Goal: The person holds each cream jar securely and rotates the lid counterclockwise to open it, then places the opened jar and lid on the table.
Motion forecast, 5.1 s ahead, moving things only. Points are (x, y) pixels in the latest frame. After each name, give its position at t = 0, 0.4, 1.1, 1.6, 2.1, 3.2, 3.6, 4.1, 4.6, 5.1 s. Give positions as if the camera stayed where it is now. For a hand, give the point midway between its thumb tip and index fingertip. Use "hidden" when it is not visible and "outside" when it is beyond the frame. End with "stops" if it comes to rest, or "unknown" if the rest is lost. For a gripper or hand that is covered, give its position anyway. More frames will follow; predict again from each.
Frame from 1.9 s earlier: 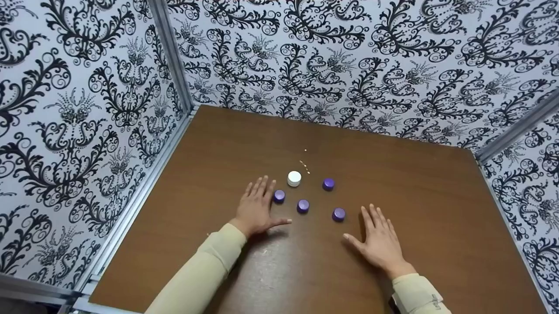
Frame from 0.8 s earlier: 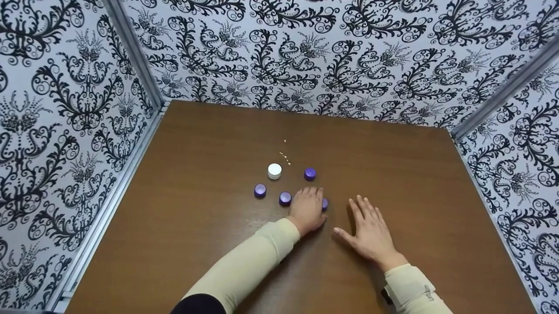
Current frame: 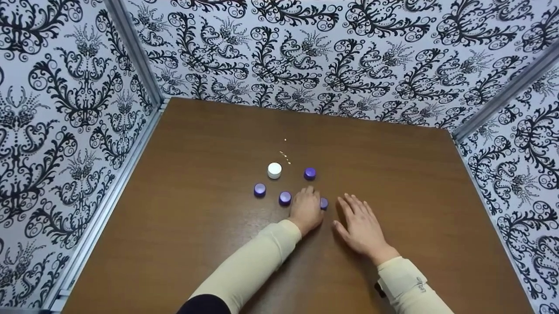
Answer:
purple jar lid with white lining: (324, 202) (322, 201) (325, 204) (327, 207) (328, 208) stops
left hand: (321, 206) (320, 205) (322, 208) (324, 212) (328, 214) stops

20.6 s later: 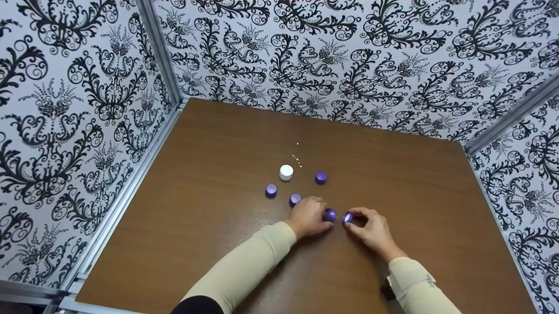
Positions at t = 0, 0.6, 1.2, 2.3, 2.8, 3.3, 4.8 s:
left hand: (331, 221) (331, 221) (331, 222) (333, 224) (332, 224) (332, 224) (327, 209)

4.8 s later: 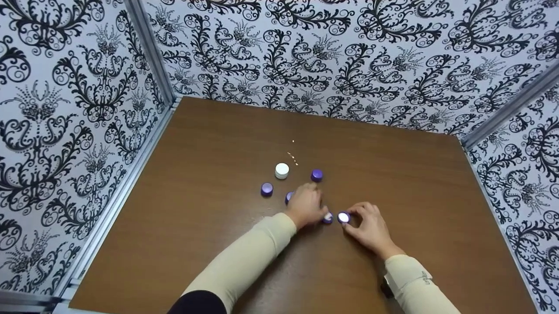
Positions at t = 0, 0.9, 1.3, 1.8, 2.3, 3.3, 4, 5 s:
deep violet cream jar with lid: (317, 175) (319, 174) (321, 174) (320, 176) (322, 178) (325, 189) (323, 191) (329, 197)
left hand: (323, 207) (320, 180) (320, 180) (316, 178) (319, 182) (325, 194) (325, 196) (329, 201)
right hand: (348, 222) (347, 222) (347, 222) (347, 223) (348, 222) (347, 222) (351, 213) (333, 200)

